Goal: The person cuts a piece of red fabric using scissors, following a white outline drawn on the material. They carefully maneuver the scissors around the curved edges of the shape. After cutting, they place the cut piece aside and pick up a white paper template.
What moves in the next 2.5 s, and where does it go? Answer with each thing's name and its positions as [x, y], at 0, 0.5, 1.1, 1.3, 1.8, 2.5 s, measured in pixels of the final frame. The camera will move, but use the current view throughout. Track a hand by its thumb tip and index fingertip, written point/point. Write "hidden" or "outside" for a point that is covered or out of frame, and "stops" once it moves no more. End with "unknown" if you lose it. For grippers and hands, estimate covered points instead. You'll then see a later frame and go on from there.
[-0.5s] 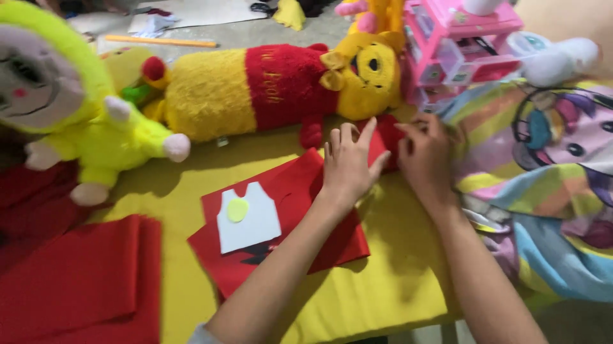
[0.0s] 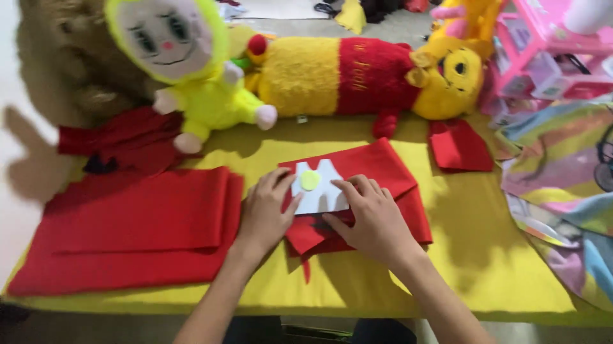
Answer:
small black scissors: [328, 223] [319, 221] [379, 183] [375, 193] [391, 184] [380, 167]
red fabric sheet with cut edges: [360, 191] [360, 191] [341, 196] [340, 194] [341, 201] [332, 204]
white vest-shaped template: [319, 191] [321, 188] [328, 199] [332, 203] [347, 216] [348, 209]
round yellow chalk: [309, 180] [309, 180] [303, 191] [306, 197] [311, 209] [316, 205]
left hand: [298, 197]/[294, 179] [298, 197]/[292, 178] [306, 210]/[298, 190] [309, 216]/[301, 200] [310, 208]/[305, 194] [316, 176]/[307, 175]
right hand: [331, 218]/[333, 184] [339, 226]/[333, 207] [363, 205]/[400, 174] [373, 206]/[387, 195] [380, 177]/[387, 210] [355, 181]/[379, 191]

